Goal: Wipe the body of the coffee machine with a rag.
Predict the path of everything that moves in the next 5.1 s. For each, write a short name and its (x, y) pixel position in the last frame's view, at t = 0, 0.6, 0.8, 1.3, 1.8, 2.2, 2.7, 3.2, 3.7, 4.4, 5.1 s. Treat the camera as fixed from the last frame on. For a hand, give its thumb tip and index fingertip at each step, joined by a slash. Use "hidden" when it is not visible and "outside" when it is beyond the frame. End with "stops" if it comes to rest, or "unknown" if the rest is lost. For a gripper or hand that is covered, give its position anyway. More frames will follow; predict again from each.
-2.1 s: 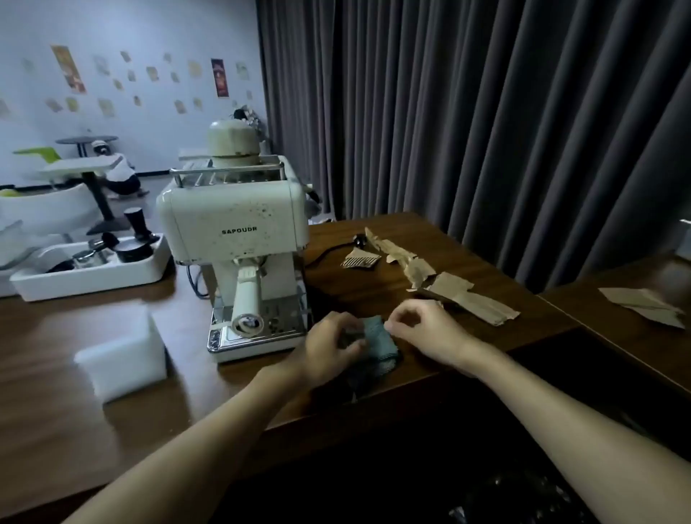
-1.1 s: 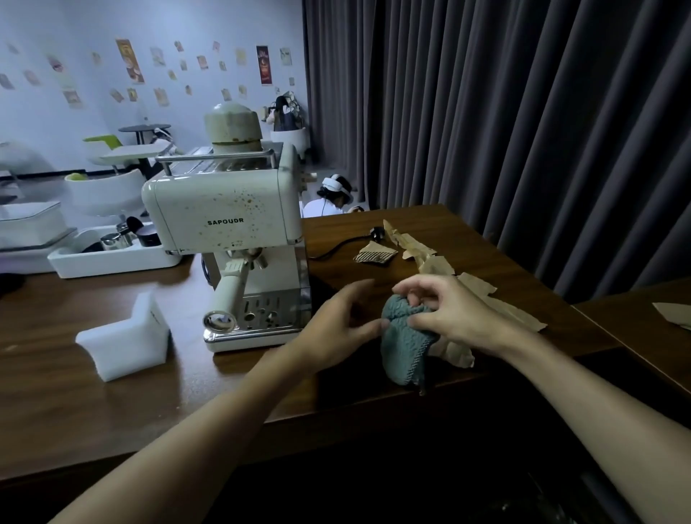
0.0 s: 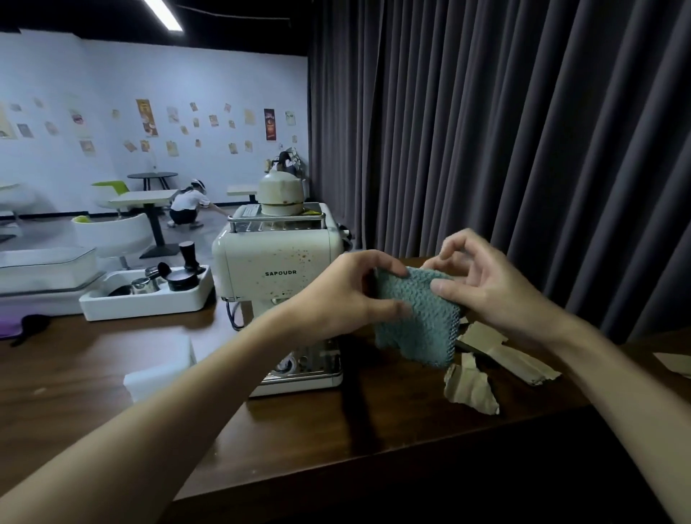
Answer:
green knitted rag: (417, 314) (355, 286) (346, 273) (318, 258) (318, 256) (304, 258) (302, 254) (291, 254) (252, 255) (319, 253) (274, 255)
left hand: (406, 305)/(405, 277) (333, 268)/(323, 270) (328, 273)/(314, 263) (306, 250)/(295, 247) (235, 259)/(240, 212) (232, 258)/(241, 215) (223, 257)/(231, 213) (222, 269)/(225, 234) (220, 267)/(223, 238) (219, 267)/(221, 239) (219, 258)/(223, 239)
right hand: (433, 285)/(434, 265) (368, 278)/(367, 263) (349, 255)/(373, 233) (293, 266)/(330, 225) (319, 265)/(322, 236) (290, 276)/(309, 233) (299, 255)/(301, 231) (288, 255)/(287, 231) (251, 255)/(250, 233) (305, 253)/(314, 233) (264, 260)/(266, 233)

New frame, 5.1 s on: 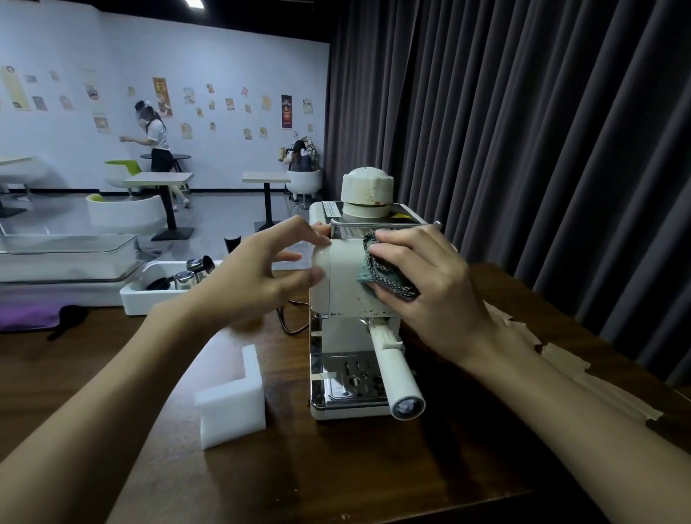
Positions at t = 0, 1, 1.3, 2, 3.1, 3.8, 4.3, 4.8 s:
green knitted rag: (387, 268) (422, 268) (420, 268) (426, 277) (356, 277) (417, 296) (345, 305) (433, 301)
left hand: (329, 270)/(332, 247) (323, 256)/(329, 248) stops
right hand: (373, 274)/(378, 242) (418, 260)/(420, 250) (415, 262)/(418, 252) (413, 286)/(417, 254) (346, 287)/(351, 264) (413, 301)/(419, 283) (336, 311)/(338, 294) (427, 304)/(440, 284)

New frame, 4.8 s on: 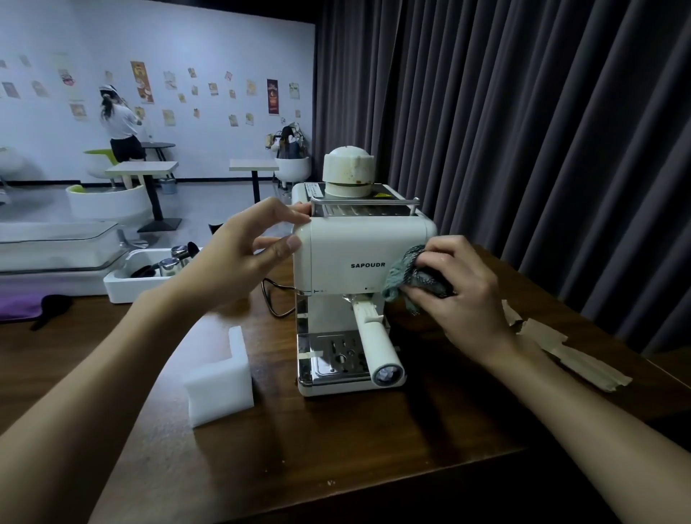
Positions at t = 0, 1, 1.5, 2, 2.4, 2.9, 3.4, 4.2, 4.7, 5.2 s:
green knitted rag: (412, 277) (404, 255) (368, 262) (319, 257) (425, 253) (371, 259) (347, 282) (334, 264) (425, 249) (447, 243)
left hand: (304, 238)/(307, 225) (304, 236)/(308, 225) (301, 236)/(308, 224) (296, 236)/(308, 226) (300, 235)/(309, 226) (297, 235)/(308, 225) (295, 234)/(307, 224) (302, 235)/(310, 225) (313, 225)/(312, 213) (373, 227)/(367, 186)
right hand: (407, 280)/(419, 259) (397, 255)/(402, 234) (361, 261)/(371, 242) (313, 257)/(312, 232) (416, 257)/(419, 224) (369, 262)/(369, 230) (343, 285)/(339, 256) (331, 264)/(330, 236) (420, 251)/(419, 219) (432, 241)/(429, 205)

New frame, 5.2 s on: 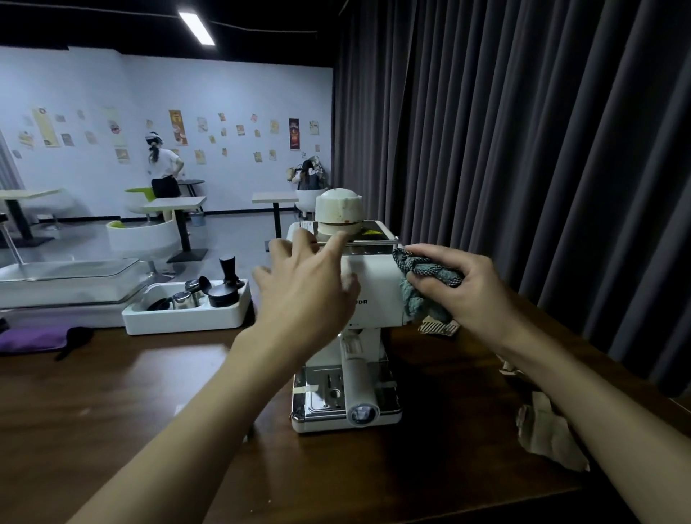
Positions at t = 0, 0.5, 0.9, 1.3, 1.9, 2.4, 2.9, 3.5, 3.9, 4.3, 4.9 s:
green knitted rag: (424, 281) (405, 291) (416, 274) (413, 285) (379, 264) (344, 267) (324, 273) (321, 282) (313, 283) (316, 283) (308, 289)
cream espresso coffee machine: (343, 311) (343, 312) (333, 313) (341, 310) (346, 306) (340, 302) (337, 298) (335, 298) stops
left hand: (352, 266)/(347, 227) (357, 267)/(332, 245) (362, 261)/(350, 233) (366, 281)/(336, 247) (332, 272)/(311, 234) (310, 269)/(292, 230) (299, 270)/(293, 229) (298, 271)/(289, 224) (285, 261)/(289, 227) stops
right hand: (410, 279)/(405, 245) (389, 293)/(382, 257) (402, 273)/(402, 245) (396, 285)/(394, 259) (376, 269)/(378, 248) (347, 261)/(349, 241) (332, 273)/(332, 263) (335, 298)/(325, 261) (323, 288)/(322, 259) (325, 283)/(332, 261) (289, 320)/(315, 270)

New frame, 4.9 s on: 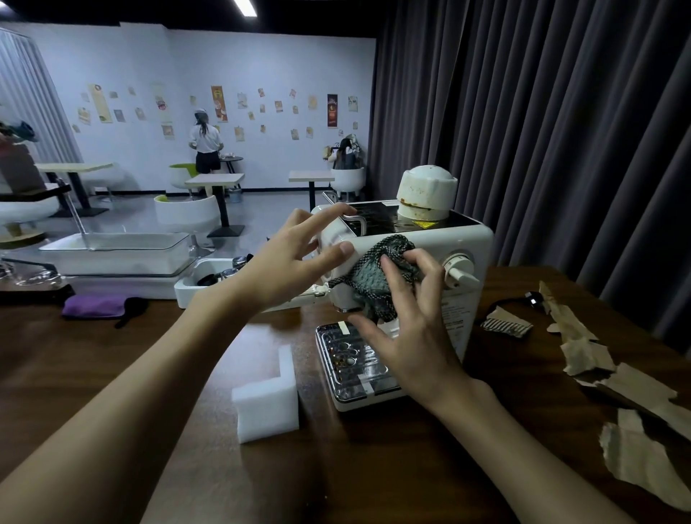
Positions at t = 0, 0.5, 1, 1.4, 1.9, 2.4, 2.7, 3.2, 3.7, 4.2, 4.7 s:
green knitted rag: (377, 278) (385, 270) (378, 275) (392, 265) (406, 267) (420, 253) (416, 262) (425, 251) (452, 238) (480, 243) (482, 288)
left hand: (350, 243)/(354, 205) (350, 244)/(355, 206) (358, 241)/(355, 207) (364, 248)/(352, 212) (377, 245)/(352, 213) (376, 247)/(353, 212) (376, 247)/(351, 212) (378, 248)/(352, 213) (378, 248)/(351, 214) (392, 242)/(351, 217) (390, 243)/(351, 218)
right hand: (355, 310)/(385, 257) (370, 284)/(394, 248) (374, 294)/(385, 255) (391, 278)/(400, 243) (400, 278)/(416, 252) (409, 262)/(429, 246) (405, 274)/(422, 259) (434, 256)/(437, 243) (435, 253)/(458, 230) (479, 258)/(489, 239) (472, 301)/(483, 288)

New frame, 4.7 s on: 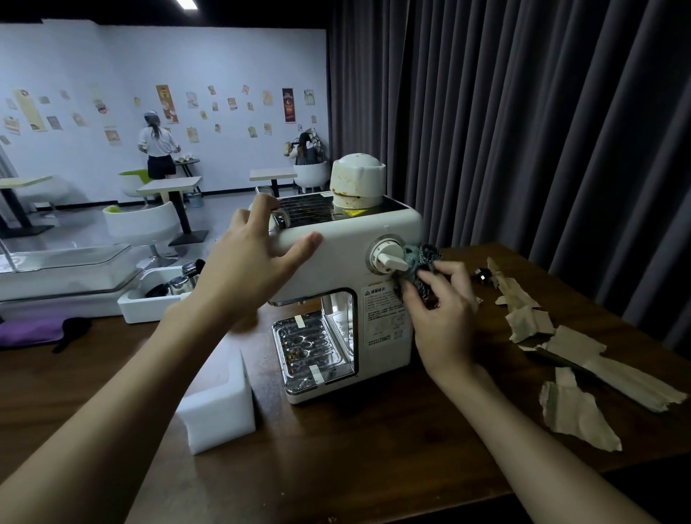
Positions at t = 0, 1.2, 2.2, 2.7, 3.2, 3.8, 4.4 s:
green knitted rag: (419, 270) (367, 282) (305, 273) (290, 270) (317, 254) (328, 265) (398, 229)
left hand: (319, 234)/(281, 213) (310, 237)/(282, 206) (253, 196)/(285, 201) (247, 195)/(282, 196) (273, 215)/(281, 198) (301, 230)/(281, 207) (300, 231)/(283, 211)
right hand: (411, 284)/(420, 270) (370, 290)/(374, 264) (307, 284)/(303, 261) (290, 274)/(292, 253) (315, 255)/(322, 237) (326, 268)/(331, 250) (402, 228)/(404, 210)

